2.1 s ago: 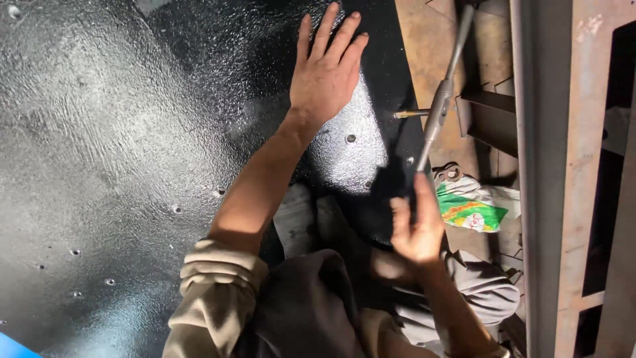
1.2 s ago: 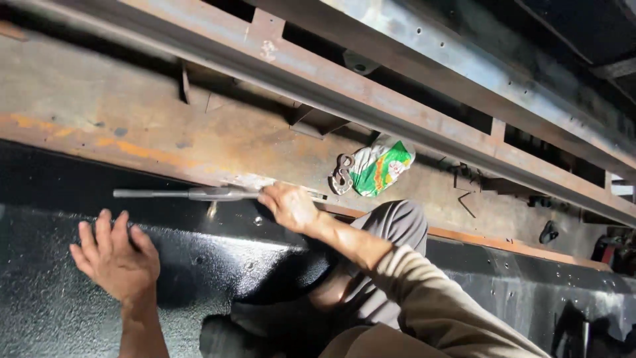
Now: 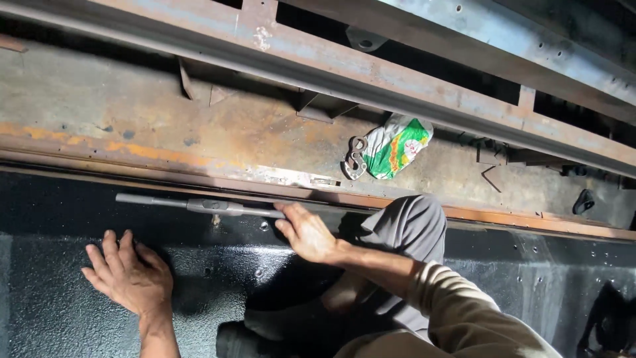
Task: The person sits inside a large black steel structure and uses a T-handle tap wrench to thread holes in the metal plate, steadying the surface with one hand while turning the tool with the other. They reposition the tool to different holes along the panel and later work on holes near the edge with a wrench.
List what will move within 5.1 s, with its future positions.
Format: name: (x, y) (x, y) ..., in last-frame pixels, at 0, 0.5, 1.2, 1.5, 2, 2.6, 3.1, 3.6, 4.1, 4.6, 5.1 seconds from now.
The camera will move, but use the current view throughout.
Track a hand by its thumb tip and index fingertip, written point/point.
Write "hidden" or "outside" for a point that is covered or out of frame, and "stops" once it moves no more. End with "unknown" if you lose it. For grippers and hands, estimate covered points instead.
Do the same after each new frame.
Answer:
steel T-handle tap wrench: (216, 207) (223, 216) (228, 223) (219, 221) (215, 218) (221, 216) (234, 225) (221, 209) (208, 216) (209, 214) (175, 207)
left hand: (141, 250)/(133, 241) (154, 251)/(139, 237) (148, 258)/(134, 241) (141, 258)/(128, 241) (142, 253)/(129, 238) (152, 255)/(135, 239) (149, 258)/(136, 242) (142, 254)/(127, 238) (134, 256)/(117, 235) (141, 244)/(119, 223) (130, 246)/(110, 232)
right hand: (281, 219)/(276, 201) (168, 296)/(158, 289) (185, 174)/(216, 183) (277, 230)/(279, 220) (218, 310)/(228, 253) (130, 233)/(143, 229) (232, 158)/(229, 160) (280, 194)/(284, 197) (231, 267)/(246, 265) (141, 300)/(117, 288) (65, 209)/(82, 201)

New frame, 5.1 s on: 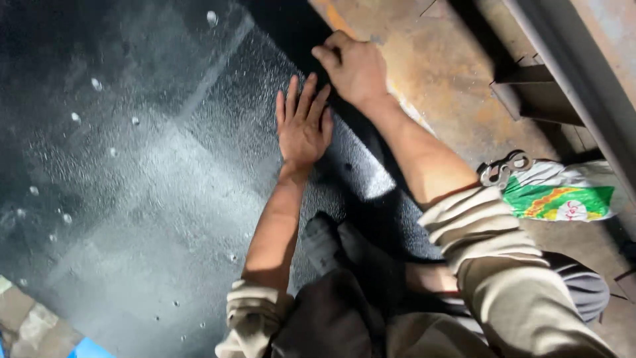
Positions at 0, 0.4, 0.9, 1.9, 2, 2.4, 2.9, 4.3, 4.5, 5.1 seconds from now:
steel T-handle tap wrench: (383, 107) (401, 132) (404, 126) (403, 134) (405, 137) (409, 126) (418, 129) (410, 136) (394, 129) (389, 134)
left hand: (326, 113)/(324, 91) (326, 110)/(327, 87) (322, 114)/(320, 89) (331, 117)/(330, 92) (330, 116)/(328, 90) (327, 112)/(325, 86) (332, 112)/(332, 87) (331, 115)/(333, 91) (336, 118)/(332, 91) (374, 171)/(380, 151)
right hand: (318, 50)/(328, 51) (326, 169)/(336, 172) (417, 195)/(420, 175) (326, 55)/(335, 64) (314, 110)/(322, 112) (425, 192)/(432, 176) (434, 67)/(431, 65) (409, 212)/(406, 198) (428, 182)/(429, 177) (351, 178)/(353, 161)

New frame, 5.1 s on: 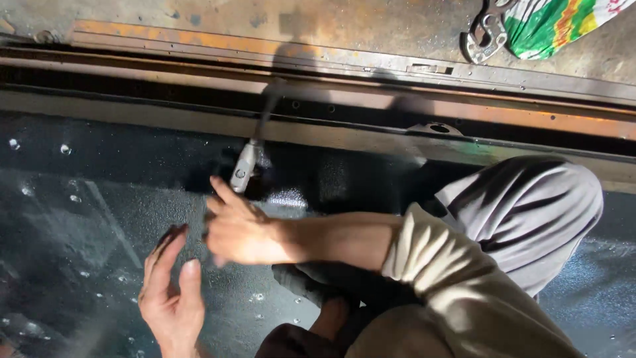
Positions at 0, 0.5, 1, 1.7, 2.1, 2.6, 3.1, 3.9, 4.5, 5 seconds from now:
steel T-handle tap wrench: (242, 172) (247, 179) (238, 194) (228, 175) (231, 172) (205, 174) (213, 164) (232, 140) (266, 146) (250, 152)
left hand: (195, 262)/(184, 237) (263, 208)/(264, 179) (241, 174)/(223, 168) (250, 193)/(237, 174) (255, 184)/(246, 157) (211, 164)/(203, 174) (201, 185)/(200, 181) (259, 158)/(262, 143) (283, 153)/(280, 144) (267, 160)/(258, 146)
right hand: (227, 254)/(220, 235) (306, 226)/(296, 203) (286, 197)/(263, 197) (238, 168)/(227, 156) (247, 156)/(238, 119) (327, 101)/(318, 88) (203, 174)/(207, 155) (216, 177)/(209, 139) (257, 177)/(236, 153) (257, 165)/(240, 176)

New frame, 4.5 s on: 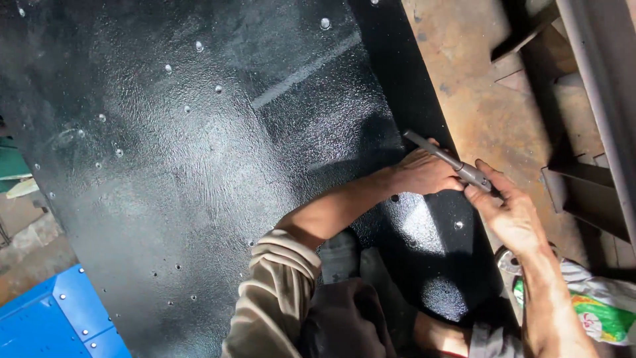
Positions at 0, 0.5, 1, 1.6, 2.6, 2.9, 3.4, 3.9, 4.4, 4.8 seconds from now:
steel T-handle tap wrench: (478, 180) (476, 175) (478, 173) (467, 172) (480, 167) (398, 199) (389, 179) (365, 193) (412, 166) (388, 170)
left hand: (460, 188)/(458, 179) (465, 185)/(463, 169) (463, 184)/(455, 171) (457, 178)/(448, 169) (459, 174)/(449, 169) (400, 205)/(396, 193) (321, 173)/(324, 167) (362, 214)/(365, 199) (409, 222)/(419, 217) (384, 217)/(395, 229)
right hand: (473, 194)/(474, 167) (488, 192)/(465, 181) (471, 184)/(476, 169) (474, 184)/(455, 177) (479, 178)/(460, 171) (407, 206)/(405, 189) (388, 185)/(391, 166) (375, 196)/(365, 188) (392, 174)/(408, 163) (388, 197)/(369, 183)

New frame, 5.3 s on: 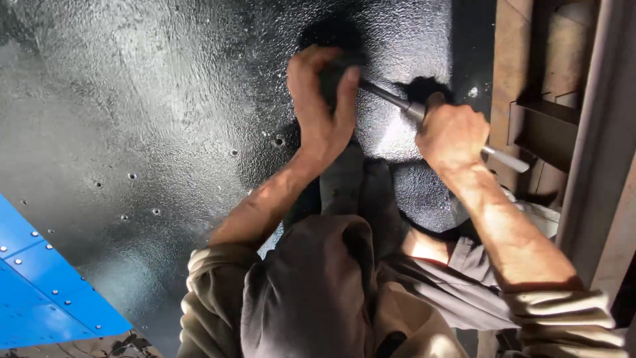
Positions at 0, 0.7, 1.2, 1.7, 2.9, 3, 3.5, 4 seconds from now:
steel T-handle tap wrench: (427, 119) (449, 110) (436, 147) (449, 106) (413, 122) (414, 116) (435, 120) (423, 143)
left hand: (368, 75)/(353, 64) (425, 179)/(433, 179) (372, 140)/(373, 129) (438, 120)/(446, 101) (375, 158)/(382, 158) (404, 182)/(412, 169) (411, 185)/(416, 193) (374, 130)/(368, 119)
right hand: (429, 124)/(433, 113) (445, 125)/(466, 85) (446, 150)/(441, 135) (435, 107)/(445, 119) (416, 132)/(424, 117) (415, 127)/(425, 114) (428, 116)/(439, 107) (423, 160)/(423, 129)

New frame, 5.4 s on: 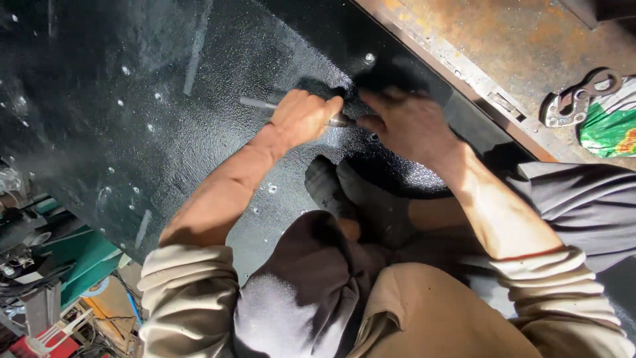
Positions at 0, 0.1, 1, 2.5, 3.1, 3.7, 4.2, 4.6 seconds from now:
steel T-handle tap wrench: (328, 118) (327, 114) (325, 99) (318, 172) (312, 212) (300, 199) (305, 189) (290, 202)
left hand: (326, 114)/(326, 108) (328, 114)/(326, 110) (331, 112)/(324, 91) (303, 158)/(252, 116) (313, 279)/(314, 259) (415, 217)/(384, 208) (241, 199)/(246, 195) (387, 249)/(368, 239)
right hand: (365, 115)/(366, 90) (360, 130)/(361, 123) (377, 121)/(387, 91) (333, 228)/(344, 209) (280, 302)/(267, 285) (305, 298)/(311, 279) (336, 208)/(354, 189) (306, 289)/(310, 263)

